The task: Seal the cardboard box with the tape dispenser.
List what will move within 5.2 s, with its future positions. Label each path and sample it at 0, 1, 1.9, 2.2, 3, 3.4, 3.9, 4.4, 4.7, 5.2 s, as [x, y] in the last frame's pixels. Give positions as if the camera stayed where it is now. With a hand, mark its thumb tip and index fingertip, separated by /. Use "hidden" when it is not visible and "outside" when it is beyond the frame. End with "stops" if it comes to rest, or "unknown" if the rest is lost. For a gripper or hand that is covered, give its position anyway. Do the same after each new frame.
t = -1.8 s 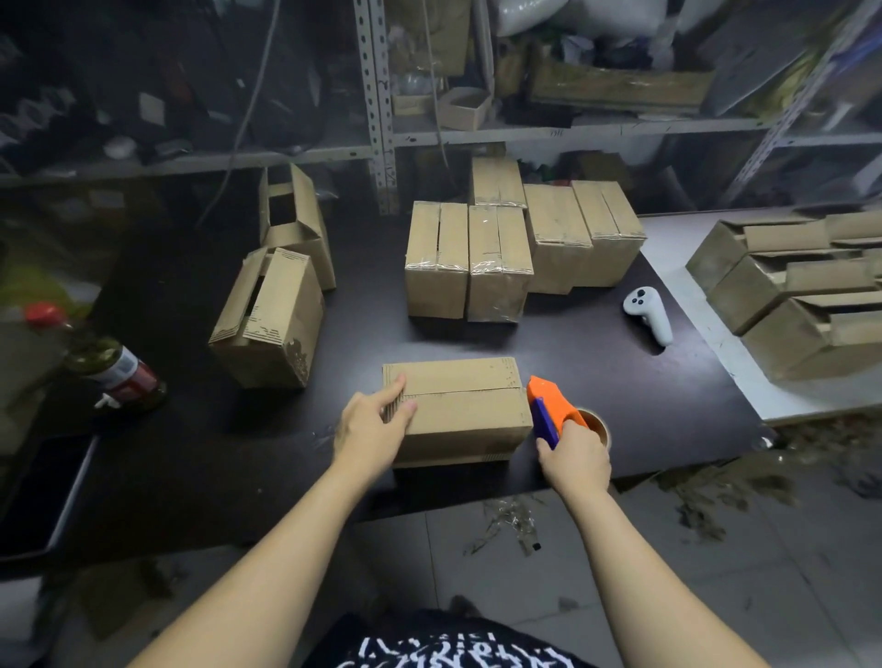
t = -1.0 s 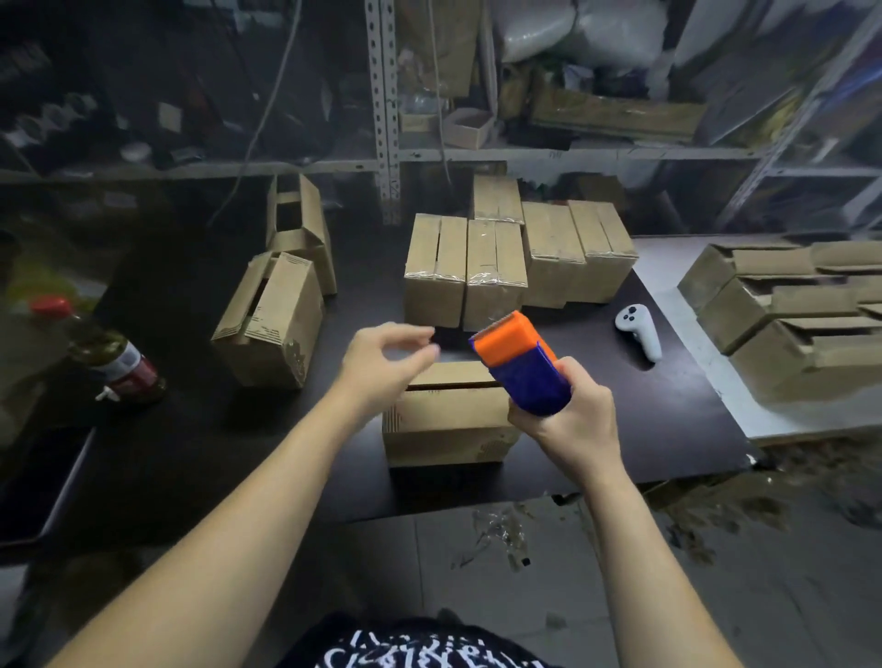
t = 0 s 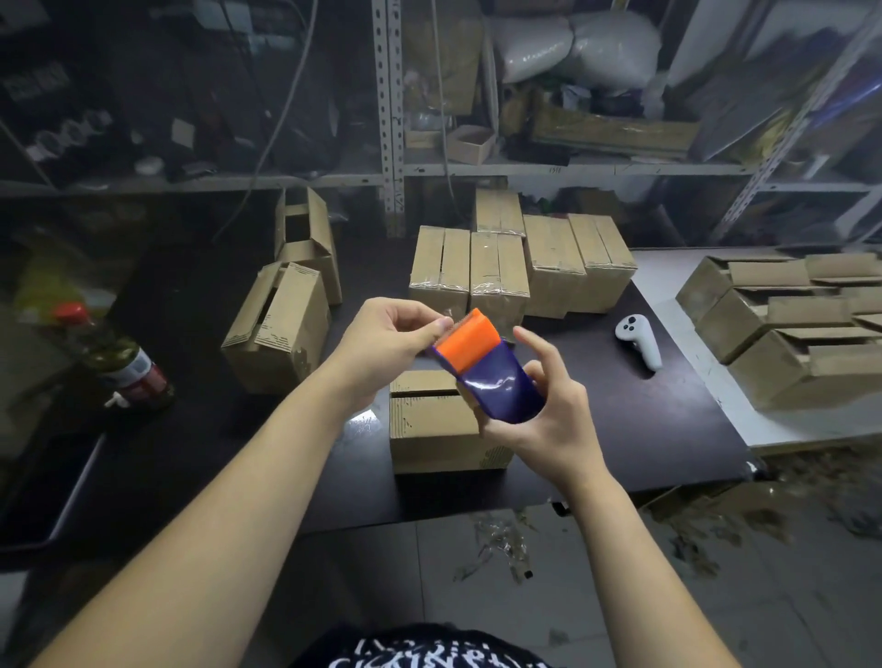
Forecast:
small brown cardboard box: [446, 423] [446, 423] [446, 423] [451, 412] [451, 414] [451, 414] [455, 410] [457, 399] [464, 399] [466, 399]
orange and blue tape dispenser: [489, 368] [460, 380] [485, 354] [482, 360] [478, 368] [478, 370] [480, 366] [484, 364] [498, 367] [538, 390]
left hand: [448, 319]/[452, 331] [370, 286]/[379, 304] [390, 394]/[357, 331] [409, 417]/[386, 357] [348, 394]/[355, 399] [386, 416]/[388, 427] [417, 411]/[411, 375] [418, 389]/[422, 353] [424, 387]/[427, 354] [422, 389]/[433, 357]
right hand: [475, 416]/[504, 340] [465, 425]/[474, 362] [494, 379]/[498, 336] [490, 385]/[487, 346] [475, 368]/[482, 348] [474, 367]/[481, 345] [476, 366]/[485, 339] [483, 386]/[486, 347] [497, 387]/[497, 350] [538, 413]/[535, 375]

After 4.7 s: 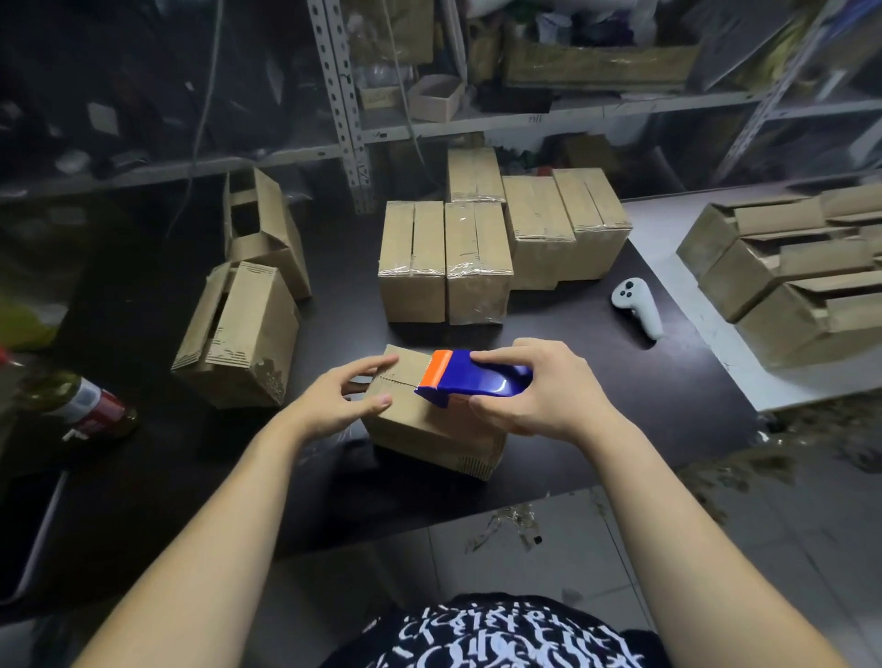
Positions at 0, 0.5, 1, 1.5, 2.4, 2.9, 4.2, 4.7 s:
small brown cardboard box: [438, 413] [440, 412] [441, 409] [450, 409] [449, 414] [436, 406] [424, 433] [424, 433]
orange and blue tape dispenser: [473, 377] [519, 398] [524, 402] [573, 430] [557, 454] [575, 422] [467, 393] [463, 411]
left hand: [396, 398]/[398, 357] [395, 399]/[405, 360] [416, 368]/[403, 359] [420, 366]/[407, 353] [424, 368]/[410, 357] [400, 384]/[362, 368] [422, 350]/[433, 332] [426, 352]/[427, 357]
right hand: [475, 397]/[473, 351] [524, 421]/[519, 376] [530, 430]/[528, 383] [576, 460]/[574, 411] [558, 475]/[555, 437] [588, 413]/[592, 400] [505, 439]/[519, 457] [466, 446]/[502, 440]

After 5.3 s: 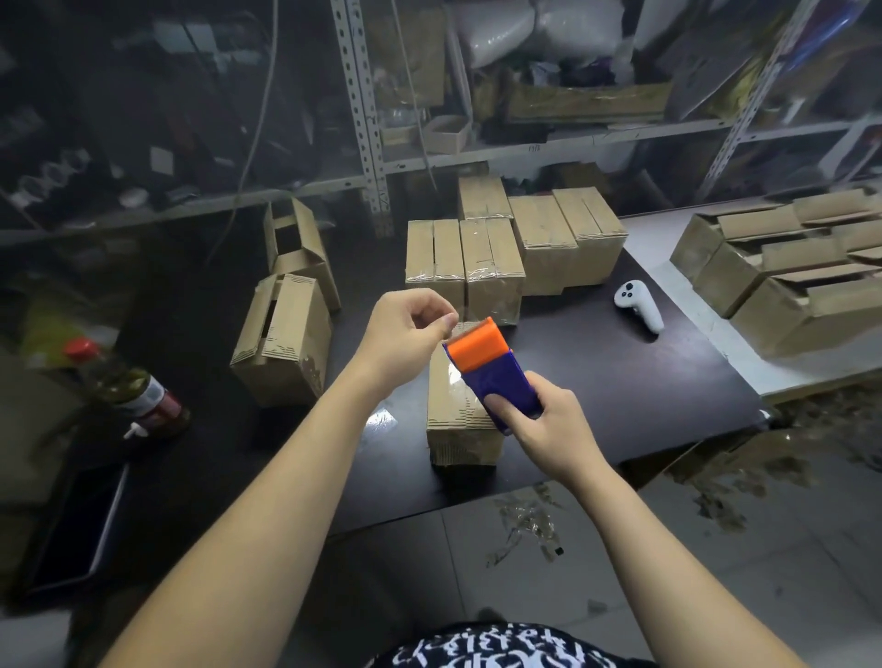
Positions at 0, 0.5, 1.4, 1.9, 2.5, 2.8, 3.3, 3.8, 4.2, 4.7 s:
orange and blue tape dispenser: [492, 372] [526, 396] [566, 391] [527, 392] stops
left hand: [453, 315]/[457, 319] [403, 260]/[408, 266] [477, 333]/[468, 331] [466, 365]/[448, 366] [415, 374]/[415, 390] [423, 408]/[426, 420] [415, 409]/[417, 423] [417, 420]/[420, 433] [418, 422]/[423, 438] [424, 421]/[417, 423]
right hand: [487, 396]/[499, 401] [518, 419]/[533, 427] [561, 400]/[580, 419] [498, 377]/[477, 355] [504, 405]/[502, 422] [519, 412]/[523, 435] [506, 407]/[512, 428] [504, 412]/[503, 430] [508, 415]/[506, 423] [515, 425]/[529, 417]

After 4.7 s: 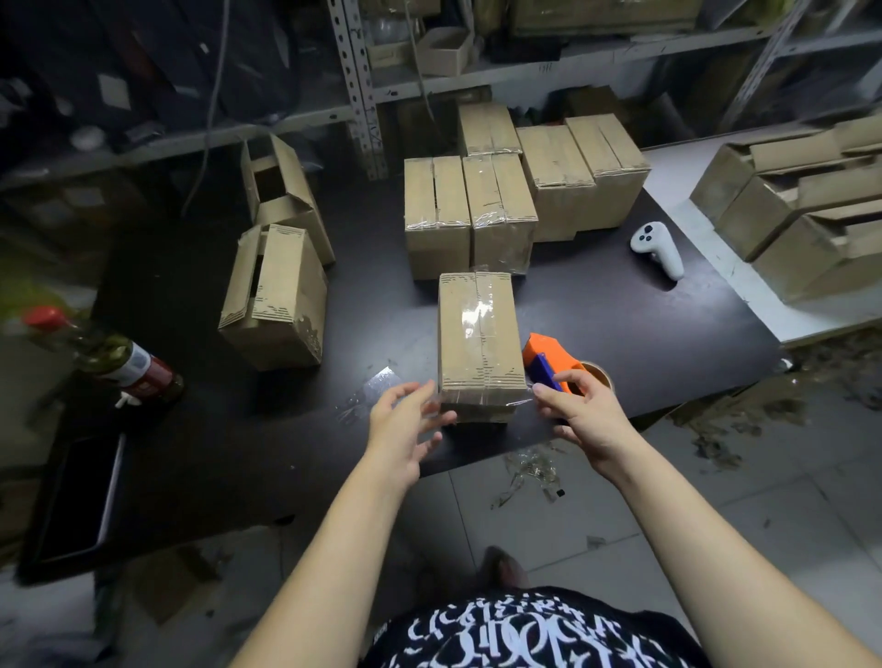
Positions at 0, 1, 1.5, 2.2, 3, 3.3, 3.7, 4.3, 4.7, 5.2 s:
small brown cardboard box: [481, 346] [481, 346] [481, 346] [484, 347] [481, 343] [479, 341] [468, 348] [462, 334] [457, 330] [453, 334]
left hand: [434, 384]/[426, 386] [445, 402]/[444, 397] [424, 389]/[427, 385] [451, 390]/[451, 393] [455, 396]/[450, 393] [451, 396]/[447, 392] [463, 408]/[458, 393] [431, 332]/[426, 317] [412, 301]/[393, 280] [396, 323]/[381, 306]
right hand: [532, 387]/[545, 377] [531, 380]/[529, 380] [537, 381]/[543, 381] [525, 391]/[523, 387] [517, 395]/[521, 386] [520, 394]/[523, 384] [527, 388]/[526, 369] [512, 361]/[522, 359] [478, 379]/[517, 328] [509, 342]/[525, 324]

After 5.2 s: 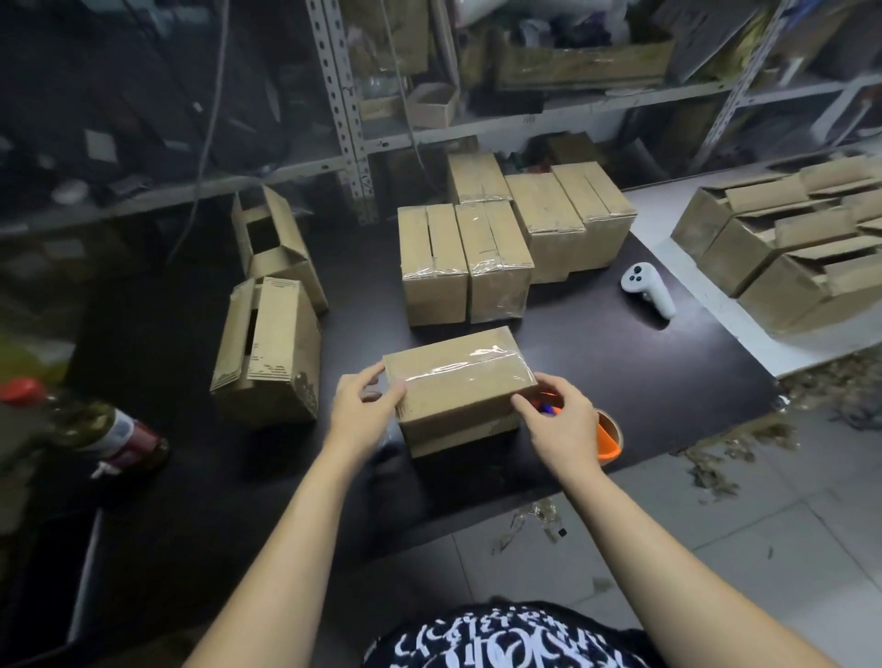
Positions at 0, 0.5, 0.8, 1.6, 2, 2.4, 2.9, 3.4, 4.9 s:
small brown cardboard box: [459, 388] [463, 388] [474, 397] [496, 394] stops
orange and blue tape dispenser: [584, 427] [584, 427] [584, 427] [590, 411] [612, 404] [599, 450] [577, 438] [592, 428] [590, 425]
left hand: [399, 379]/[383, 360] [403, 408]/[406, 376] [435, 443]/[438, 412] [488, 447]/[472, 419] [480, 392]/[479, 374] [507, 393]/[513, 387] [512, 370]/[514, 372] [469, 328]/[476, 334] [465, 405]/[463, 417]
right hand: [517, 395]/[531, 375] [512, 404]/[535, 356] [507, 417]/[521, 375] [570, 431]/[588, 427] [563, 405]/[594, 423] [544, 462]/[590, 443] [541, 452]/[583, 442] [567, 442]/[613, 448] [513, 434]/[510, 432]

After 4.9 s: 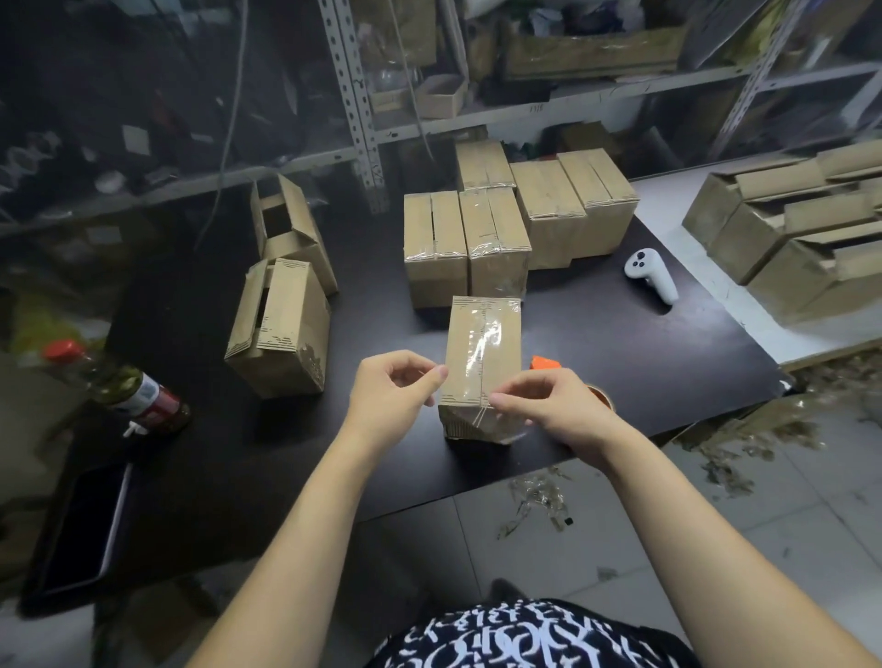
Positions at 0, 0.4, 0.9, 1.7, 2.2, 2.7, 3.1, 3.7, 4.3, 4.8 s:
left hand: [447, 369]/[443, 380] [433, 377]/[435, 390] [430, 379]/[432, 394] [437, 387]/[434, 397] [432, 409]/[445, 394] [444, 400]/[442, 408] [436, 412]/[440, 402] [447, 414]/[434, 412] [450, 414]/[442, 402] [456, 418]/[448, 397]
right hand: [491, 398]/[490, 397] [523, 403]/[530, 399] [522, 392]/[542, 386] [523, 396]/[536, 398] [527, 415]/[522, 398] [518, 413]/[514, 407] [514, 421]/[506, 408] [500, 415]/[506, 410] [489, 413]/[508, 406] [520, 407]/[520, 379]

